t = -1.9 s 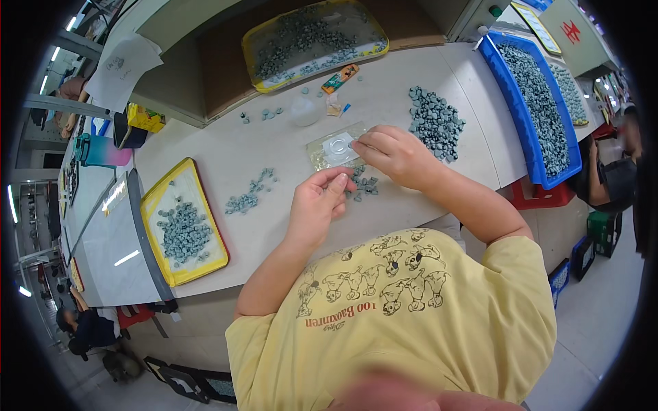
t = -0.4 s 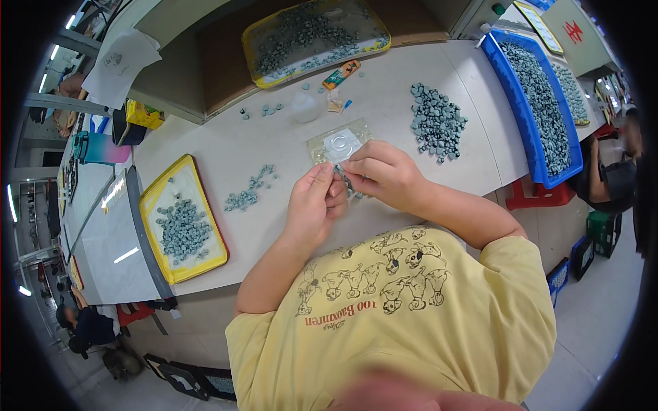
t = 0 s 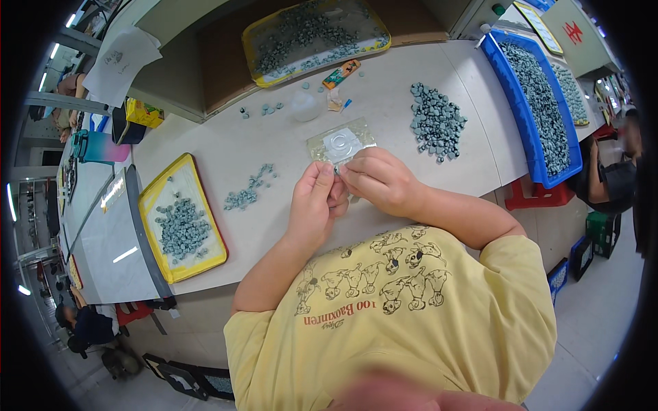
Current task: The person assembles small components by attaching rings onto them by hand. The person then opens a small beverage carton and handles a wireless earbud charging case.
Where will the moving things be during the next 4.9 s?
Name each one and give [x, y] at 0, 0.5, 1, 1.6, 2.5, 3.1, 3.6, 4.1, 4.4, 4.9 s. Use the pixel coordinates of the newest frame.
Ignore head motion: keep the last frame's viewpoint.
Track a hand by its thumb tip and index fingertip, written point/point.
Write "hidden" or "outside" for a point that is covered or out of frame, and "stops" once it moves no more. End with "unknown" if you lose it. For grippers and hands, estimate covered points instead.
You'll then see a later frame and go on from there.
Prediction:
small teal plastic component: hidden hidden hidden [361, 166] [350, 170] [343, 140] [337, 139] [335, 150] [328, 159] [319, 170]
left hand: [326, 164]/[334, 177] [332, 170]/[335, 182] [345, 177]/[347, 178] [350, 170]/[358, 175] [346, 171]/[352, 178] [326, 167]/[334, 163] [313, 165]/[323, 156] [312, 164]/[319, 165] [307, 163]/[318, 178] [308, 164]/[318, 181]
right hand: [350, 180]/[348, 171] [354, 180]/[348, 171] [422, 109]/[412, 102] [375, 169]/[373, 159] [363, 180]/[356, 170] [367, 155]/[350, 138] [354, 151]/[342, 137] [344, 153]/[342, 153] [341, 165]/[335, 153] [339, 181]/[326, 168]

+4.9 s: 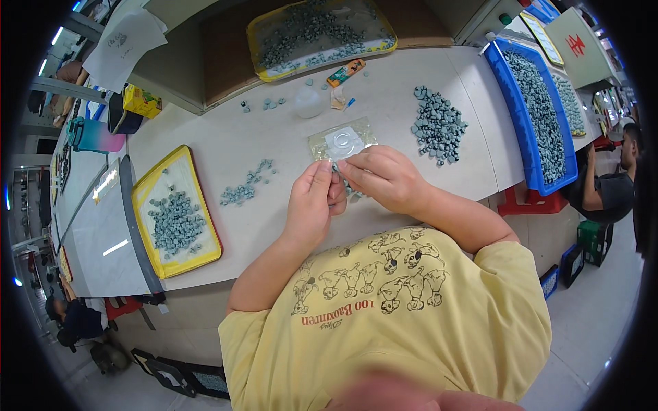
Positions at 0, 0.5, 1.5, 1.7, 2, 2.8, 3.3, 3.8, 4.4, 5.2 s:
small teal plastic component: hidden hidden hidden hidden hidden hidden [336, 171] [336, 167] [331, 141] [342, 143]
left hand: [324, 161]/[333, 179] [326, 171]/[328, 184] [339, 168]/[348, 168] [340, 166]/[352, 169] [328, 166]/[336, 159] [341, 168]/[355, 177] [328, 165]/[345, 172] [326, 166]/[341, 170] [319, 170]/[326, 166] [304, 161]/[313, 158]
right hand: [355, 180]/[345, 166] [345, 178]/[341, 168] [372, 152]/[370, 146] [356, 167]/[355, 159] [380, 175]/[374, 170] [359, 173]/[344, 162] [352, 172]/[340, 160] [352, 175]/[342, 164] [351, 156]/[337, 141] [351, 140]/[349, 147]

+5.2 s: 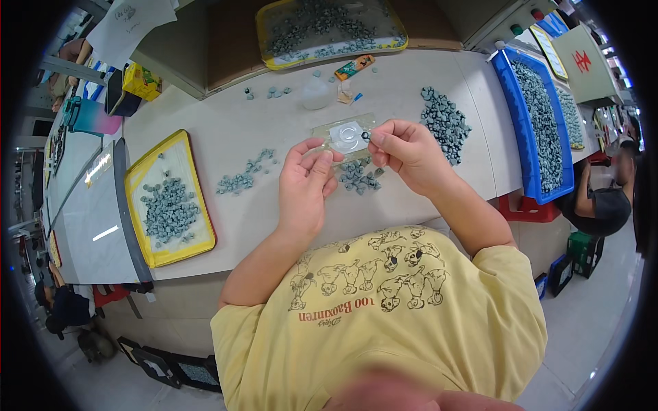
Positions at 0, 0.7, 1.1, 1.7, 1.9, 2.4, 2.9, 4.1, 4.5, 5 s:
small teal plastic component: [366, 136] [347, 153] [335, 157] [336, 162] [337, 161] [345, 164] [360, 162] hidden hidden hidden
left hand: [325, 151]/[333, 149] [324, 150]/[338, 169] [323, 151]/[338, 169] [321, 155]/[335, 177] [319, 155]/[336, 178] [332, 158]/[343, 179] [348, 159]/[358, 175] [341, 152]/[352, 152] [336, 151]/[346, 144] [353, 158]/[368, 161]
right hand: [377, 133]/[373, 140] [361, 159]/[358, 151] [352, 169]/[346, 158] [346, 167]/[346, 161] [348, 166]/[348, 158] [355, 169]/[351, 161] [369, 169]/[366, 158] [425, 121]/[420, 116] [419, 124]/[412, 117] [375, 163]/[369, 151]

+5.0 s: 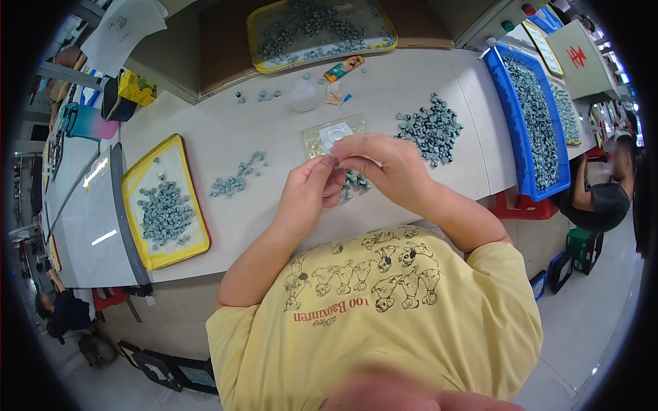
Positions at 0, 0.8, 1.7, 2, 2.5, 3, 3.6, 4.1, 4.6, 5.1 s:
small teal plastic component: [335, 161] [335, 161] [338, 139] [333, 136] [327, 139] [319, 156] [305, 166] [305, 167] [307, 170] hidden
left hand: [328, 158]/[345, 160] [324, 160]/[337, 162] [323, 164]/[330, 157] [314, 162]/[319, 156] [304, 158]/[309, 152] [293, 156]/[301, 173] [294, 158]/[297, 182] [294, 159]/[301, 184] [298, 168]/[305, 183] [314, 168]/[317, 190]
right hand: [349, 163]/[342, 150] [356, 173]/[345, 162] [360, 156]/[346, 142] [354, 151]/[340, 138] [343, 149]/[334, 139] [326, 164]/[327, 156] [321, 175]/[313, 166] [322, 178]/[313, 168] [317, 177]/[310, 168] [362, 145]/[355, 137]

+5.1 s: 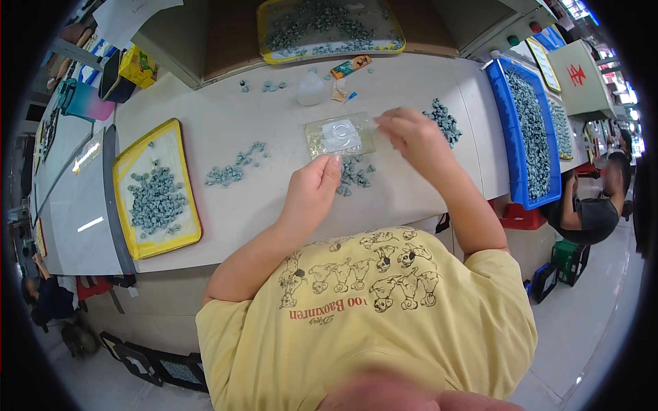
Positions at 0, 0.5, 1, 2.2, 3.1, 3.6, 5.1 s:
small teal plastic component: hidden hidden [345, 157] [345, 128] [348, 135] [337, 146] [331, 155]
left hand: [335, 157]/[334, 179] [330, 156]/[338, 150] [338, 150]/[349, 166] [316, 147]/[331, 143] [320, 145]/[326, 138] [319, 145]/[328, 155] [323, 157]/[322, 170]
right hand: [383, 139]/[377, 130] [385, 131]/[383, 123] [358, 165]/[356, 154] [364, 146]/[352, 127] [356, 141]/[352, 137] [350, 155]/[346, 144] [343, 165]/[339, 154]

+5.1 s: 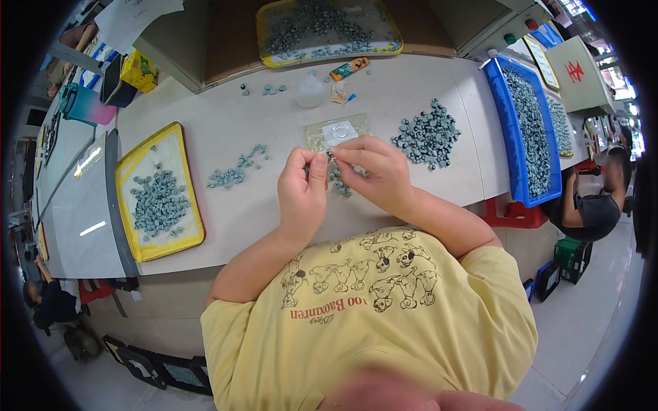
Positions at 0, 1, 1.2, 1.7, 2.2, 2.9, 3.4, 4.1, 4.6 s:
small teal plastic component: [329, 154] [363, 152] [356, 158] [363, 146] [335, 154] hidden hidden hidden hidden
small teal plastic component: hidden hidden hidden hidden hidden hidden hidden [352, 158] [355, 129]
left hand: [322, 156]/[321, 169] [353, 146]/[356, 161] [345, 151]/[348, 165] [347, 137]/[349, 153] [326, 149]/[327, 163] [351, 161]/[343, 175] [334, 154]/[339, 148] [346, 159]/[356, 162] [344, 160]/[350, 153]

